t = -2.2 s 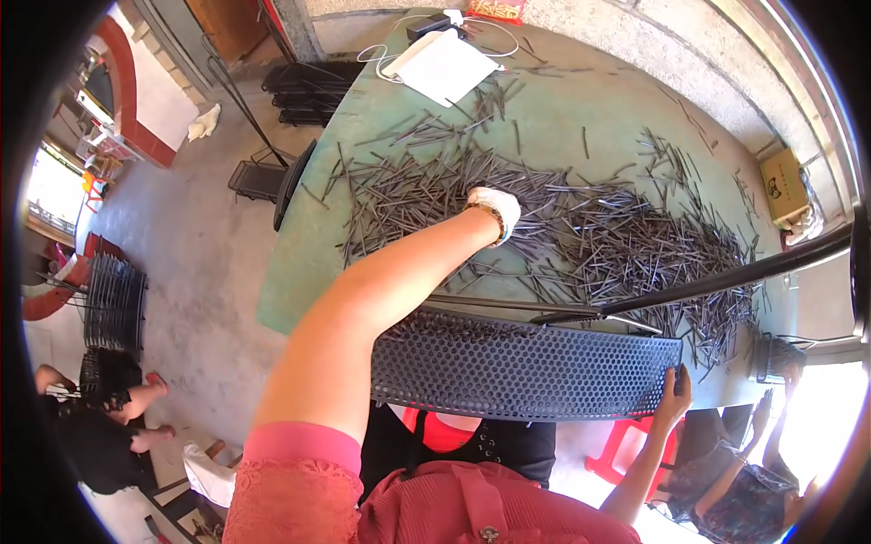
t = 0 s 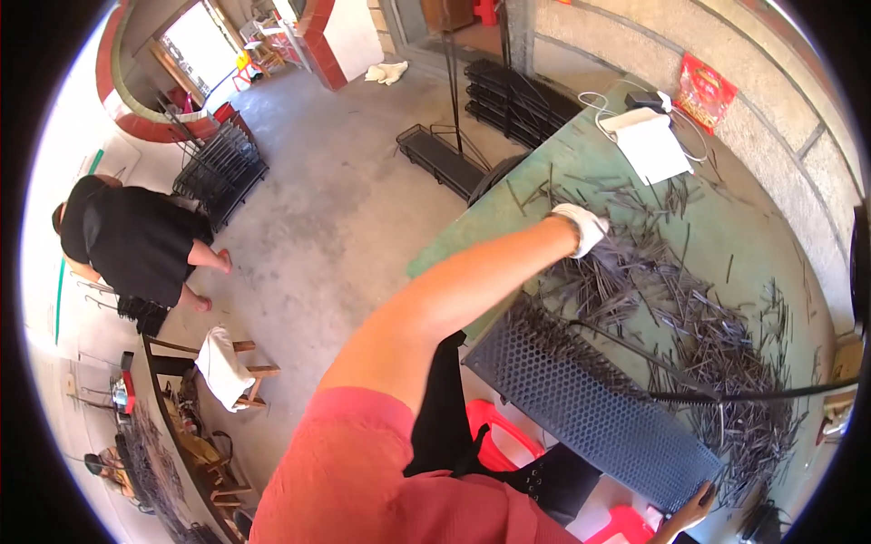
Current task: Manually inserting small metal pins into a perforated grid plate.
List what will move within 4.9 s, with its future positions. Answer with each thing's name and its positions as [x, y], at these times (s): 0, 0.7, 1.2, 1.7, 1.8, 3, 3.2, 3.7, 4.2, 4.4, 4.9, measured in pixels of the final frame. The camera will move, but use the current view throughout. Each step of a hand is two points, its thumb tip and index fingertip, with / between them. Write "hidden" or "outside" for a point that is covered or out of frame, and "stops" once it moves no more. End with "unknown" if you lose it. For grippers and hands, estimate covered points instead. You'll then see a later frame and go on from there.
bundle of thin dark metal pins: [612, 252] [597, 288] [548, 455] [535, 441] [534, 438] [524, 433] [526, 433] [525, 433] [524, 432] [524, 430] [530, 439]
left hand: [594, 234]/[589, 226] [613, 316]/[620, 282] [559, 479]/[561, 467] [541, 461]/[554, 442] [539, 461]/[551, 442] [535, 439]/[534, 449] [524, 414]/[538, 442] [533, 446]/[539, 442] [532, 449]/[536, 446] [530, 451]/[533, 447] [531, 469]/[538, 458]
right hand: [709, 483]/[714, 483] [716, 492]/[727, 489] [575, 410]/[572, 390] [586, 411]/[581, 393] [573, 412]/[573, 396] [581, 335]/[589, 327] [575, 335]/[586, 325] [577, 340]/[586, 331] [565, 347]/[570, 332] [568, 346]/[571, 329] [554, 406]/[551, 400]

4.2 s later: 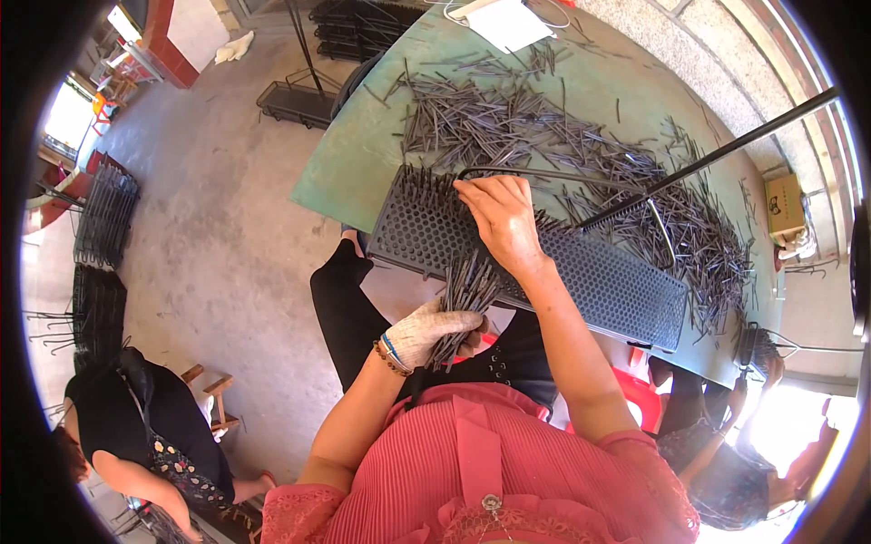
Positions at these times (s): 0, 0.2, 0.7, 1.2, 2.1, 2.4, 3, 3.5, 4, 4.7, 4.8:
left hand: [478, 314]/[482, 314] [478, 318]/[480, 317] [486, 332]/[489, 323] [487, 326]/[487, 326] [481, 325]/[485, 330] [476, 320]/[478, 327] [475, 321]/[479, 327] [475, 321]/[478, 325] [474, 320]/[479, 321] [470, 328]/[472, 330] [467, 326]/[469, 330]
right hand: [467, 201]/[465, 184] [468, 198]/[465, 179] [479, 261]/[476, 260] [484, 249]/[482, 247] [513, 198]/[514, 186] [508, 204]/[506, 193] [503, 207]/[503, 195] [501, 201]/[501, 190] [494, 211]/[495, 196] [494, 205]/[493, 194] [497, 202]/[497, 193]

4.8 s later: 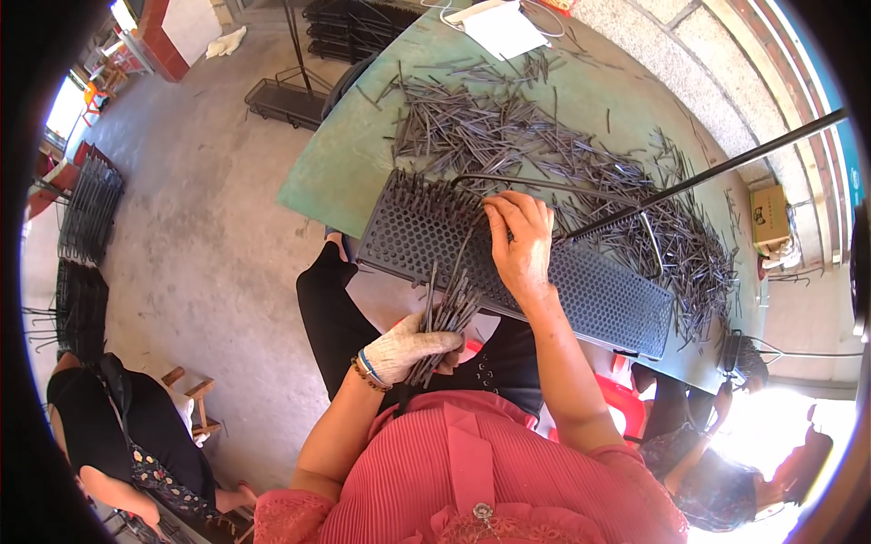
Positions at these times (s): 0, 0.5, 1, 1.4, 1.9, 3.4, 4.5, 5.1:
bundle of thin dark metal pins: [444, 322] [430, 317] [393, 298] [392, 292] [392, 294] [392, 300] [393, 298] [405, 308]
left hand: [457, 335]/[459, 339] [442, 333]/[444, 328] [404, 311]/[414, 306] [408, 305]/[413, 311] [390, 283]/[407, 298] [410, 310]/[415, 306] [410, 312]/[418, 299] [425, 330]/[427, 309]
right hand: [490, 211]/[491, 202] [478, 226]/[477, 206] [463, 284]/[455, 269] [407, 181]/[405, 162] [403, 180]/[403, 163] [434, 183]/[437, 168] [408, 240]/[413, 230] [418, 251]/[415, 250]

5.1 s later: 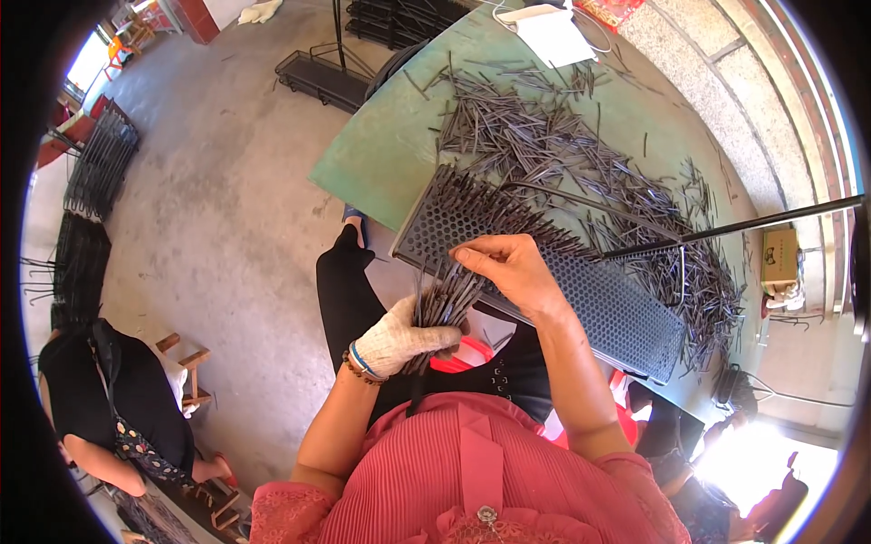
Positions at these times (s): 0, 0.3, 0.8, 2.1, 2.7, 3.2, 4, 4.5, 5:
bundle of thin dark metal pins: [441, 310] [435, 306] [438, 307] [448, 306] [457, 306] [461, 307] [460, 302] [478, 311] [475, 313]
left hand: [460, 335]/[462, 313] [456, 319]/[460, 316] [456, 313]/[462, 313] [468, 316]/[475, 309] [478, 313]/[483, 315] [476, 316]/[484, 318] [480, 317]/[484, 311] [499, 324]/[504, 316] [491, 327]/[496, 327]
right hand: [461, 254]/[456, 251] [503, 195]/[496, 190] [489, 196]/[494, 184] [476, 266]/[472, 268] [503, 200]/[520, 174] [480, 212]/[484, 196] [504, 255]/[500, 264] [506, 208]/[524, 181] [486, 219]/[489, 204]

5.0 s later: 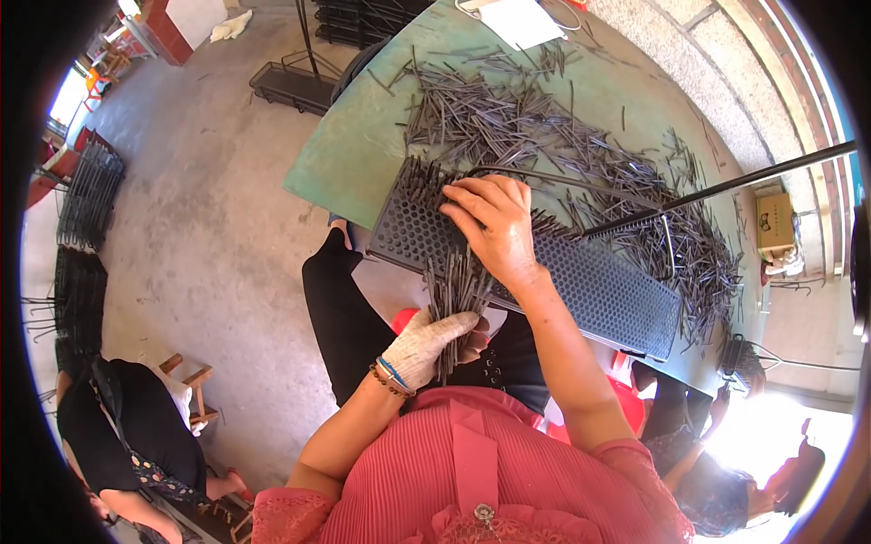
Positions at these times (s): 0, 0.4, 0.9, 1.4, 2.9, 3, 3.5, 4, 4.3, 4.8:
right hand: [455, 208]/[456, 191] [479, 226]/[483, 216] [517, 222]/[511, 216] [506, 197]/[509, 188] [492, 204]/[496, 192] [490, 206]/[493, 193] [483, 217]/[483, 200] [493, 249]/[490, 244] [521, 224]/[515, 224] [526, 202]/[530, 193]

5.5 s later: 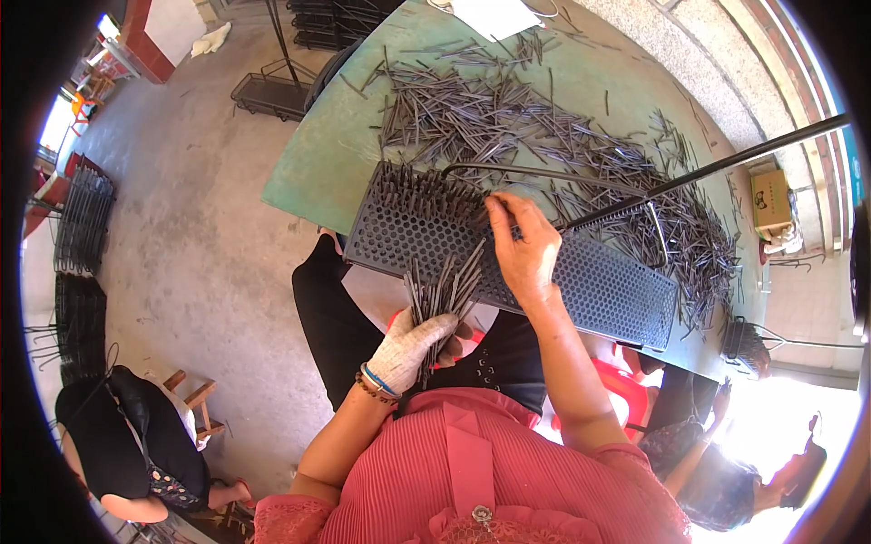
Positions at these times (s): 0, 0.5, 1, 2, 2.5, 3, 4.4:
bundle of thin dark metal pins: [438, 307] [437, 308] [453, 314] [455, 308] [455, 309] [459, 306] [442, 296]
left hand: [449, 316]/[460, 318] [449, 317]/[459, 321] [471, 324]/[477, 327] [471, 318]/[477, 322] [472, 320]/[477, 321] [475, 321]/[483, 322] [463, 305]/[465, 306]
right hand: [491, 206]/[497, 196] [494, 218]/[500, 203] [526, 216]/[521, 210] [506, 218]/[512, 204] [494, 224]/[494, 204] [496, 254]/[488, 253] [507, 231]/[503, 223]

